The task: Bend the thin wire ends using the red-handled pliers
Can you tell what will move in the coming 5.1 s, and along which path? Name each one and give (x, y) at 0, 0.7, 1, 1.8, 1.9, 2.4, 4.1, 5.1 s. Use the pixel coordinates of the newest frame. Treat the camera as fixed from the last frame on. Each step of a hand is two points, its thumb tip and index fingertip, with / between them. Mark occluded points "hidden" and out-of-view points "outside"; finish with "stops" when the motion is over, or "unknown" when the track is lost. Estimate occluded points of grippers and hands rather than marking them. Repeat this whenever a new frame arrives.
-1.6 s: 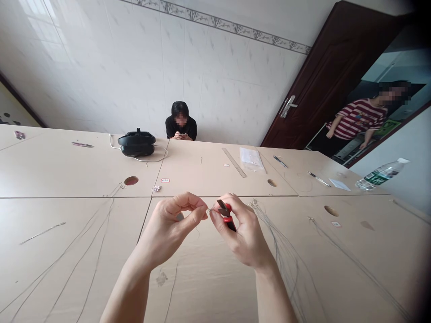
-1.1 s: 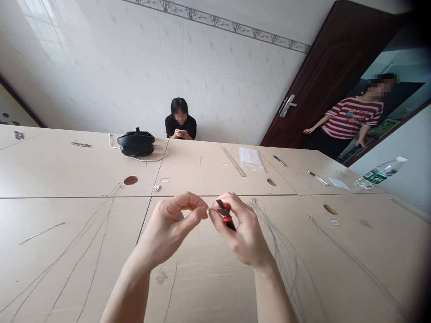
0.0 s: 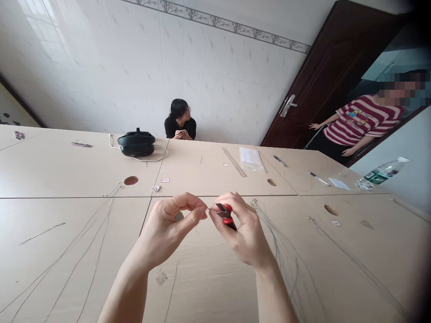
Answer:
red-handled pliers: (226, 214) (226, 214) (226, 215) (226, 214) (226, 214) (226, 214) (238, 211) (241, 220)
thin wire: (207, 209) (208, 209) (208, 209) (207, 208) (207, 208) (208, 210) (213, 200) (216, 208)
left hand: (204, 208)/(204, 217) (204, 208)/(204, 217) (205, 209)/(205, 217) (204, 206)/(205, 217) (203, 204)/(203, 218) (206, 207)/(208, 216) (206, 232)/(225, 254) (214, 210)/(215, 212)
right hand: (217, 213)/(218, 221) (217, 213)/(218, 221) (217, 214)/(218, 221) (215, 211)/(217, 220) (215, 211)/(216, 219) (218, 214)/(217, 222) (224, 204)/(229, 218) (221, 211)/(221, 222)

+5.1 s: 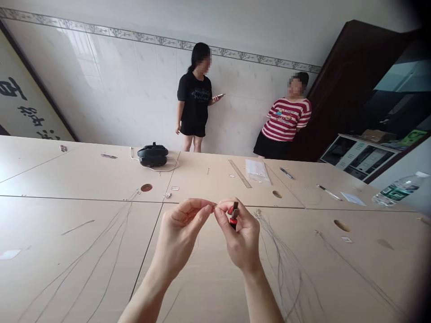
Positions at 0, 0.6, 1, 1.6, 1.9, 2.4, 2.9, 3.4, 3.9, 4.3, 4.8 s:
red-handled pliers: (234, 216) (230, 216) (225, 215) (223, 211) (220, 210) (222, 218) (234, 220) (243, 224) (258, 217) (244, 218) (226, 226)
thin wire: (215, 206) (212, 205) (209, 204) (207, 207) (206, 207) (202, 210) (211, 207) (217, 214) (239, 208) (228, 207) (202, 218)
left hand: (213, 207)/(214, 209) (209, 204)/(210, 210) (207, 205)/(208, 209) (198, 203)/(208, 205) (207, 249)/(212, 270) (128, 203)/(143, 212) (143, 196)/(158, 187) (202, 206)/(214, 215) (221, 236)/(230, 279) (193, 227)/(193, 284) (184, 198)/(202, 196)
right hand: (219, 209)/(219, 218) (214, 210)/(216, 217) (211, 210)/(214, 218) (212, 209)/(214, 216) (213, 208)/(214, 215) (217, 215)/(215, 218) (223, 213)/(222, 220) (233, 215)/(231, 223) (251, 206)/(250, 215) (236, 208)/(235, 217) (213, 221)/(212, 227)

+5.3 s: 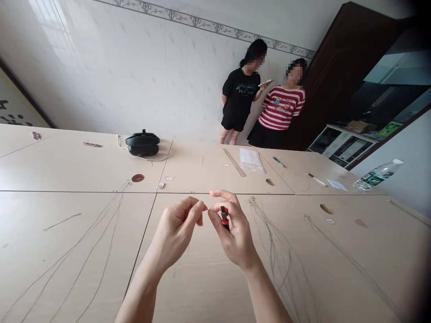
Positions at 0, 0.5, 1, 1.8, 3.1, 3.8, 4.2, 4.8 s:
red-handled pliers: (224, 217) (221, 218) (221, 217) (207, 213) stops
thin wire: (206, 209) (205, 211) (205, 211) (189, 201) (203, 201) (204, 202) (206, 203) (204, 205)
left hand: (201, 203)/(201, 221) (198, 209)/(197, 221) (200, 209)/(198, 221) (186, 201)/(184, 209) (202, 201)/(203, 209) (204, 203)/(205, 211) (204, 204)/(206, 211) (202, 207)/(195, 223)
right hand: (212, 212)/(211, 216) (211, 214)/(210, 217) (210, 214)/(209, 217) (204, 230)/(204, 213) (207, 226)/(207, 224) (206, 223)/(207, 224) (210, 225)/(208, 222) (209, 226)/(204, 222)

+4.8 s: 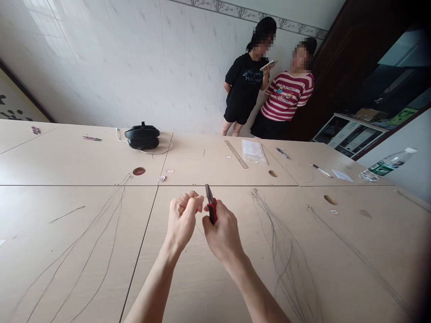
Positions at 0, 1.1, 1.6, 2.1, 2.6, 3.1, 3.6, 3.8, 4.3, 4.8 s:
red-handled pliers: (211, 204) (212, 204) (211, 204) (214, 206) (236, 202) (231, 204) (237, 202) (240, 200) (245, 200) (245, 200)
thin wire: (204, 197) (204, 196) (203, 196) (207, 197) (207, 198) (212, 204) (207, 199) (211, 195) (220, 198) (213, 210)
left hand: (202, 200)/(195, 216) (201, 194)/(185, 213) (199, 194)/(182, 213) (201, 195)/(202, 201) (201, 196)/(198, 203) (209, 201)/(205, 211) (183, 191)/(193, 192) (138, 182)/(141, 204) (111, 209)/(137, 201) unknown
right hand: (209, 218)/(205, 214) (210, 217)/(208, 216) (210, 217)/(208, 214) (211, 219)/(208, 215) (220, 201)/(218, 201) (215, 204)/(217, 211) (220, 201)/(223, 208) (224, 197)/(227, 206) (229, 198)/(231, 205) (229, 198)/(232, 207)

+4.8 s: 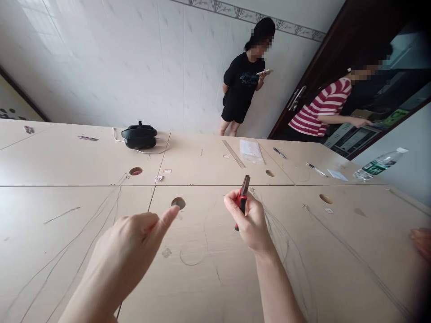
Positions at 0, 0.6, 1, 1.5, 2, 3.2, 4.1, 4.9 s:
red-handled pliers: (242, 199) (237, 202) (229, 206) (233, 211) (239, 204) (230, 209) (228, 210) (226, 204)
thin wire: (210, 210) (211, 205) (202, 203) (208, 210) (216, 200) (210, 205) (207, 206) (205, 203)
right hand: (226, 198)/(229, 206) (220, 202)/(223, 211) (213, 207)/(216, 214) (215, 212)/(220, 222) (222, 202)/(225, 212) (213, 207)/(217, 216) (211, 206)/(215, 214) (209, 206)/(210, 205)

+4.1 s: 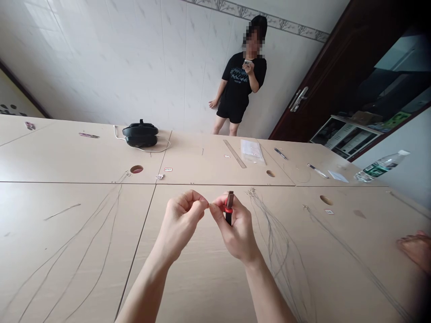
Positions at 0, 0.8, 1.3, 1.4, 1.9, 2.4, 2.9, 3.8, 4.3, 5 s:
red-handled pliers: (229, 209) (226, 203) (224, 208) (224, 208) (224, 209) (226, 208) (228, 210) (227, 211) (227, 211) (237, 204)
thin wire: (208, 205) (205, 202) (198, 200) (202, 203) (207, 206) (209, 206) (211, 205) (209, 207) (208, 207) (204, 201)
left hand: (204, 206)/(202, 213) (199, 200)/(196, 208) (192, 198)/(189, 206) (196, 201)/(193, 208) (201, 203)/(199, 214) (205, 203)/(203, 214) (206, 202)/(206, 214) (202, 204)/(204, 217) (202, 204)/(200, 218) (195, 201)/(196, 210)
right hand: (212, 205)/(215, 213) (210, 205)/(211, 204) (210, 205)/(212, 207) (211, 204)/(213, 211) (209, 206)/(214, 215) (211, 205)/(216, 216) (212, 205)/(217, 217) (212, 207)/(217, 217) (211, 206)/(217, 216) (231, 193)/(225, 199)

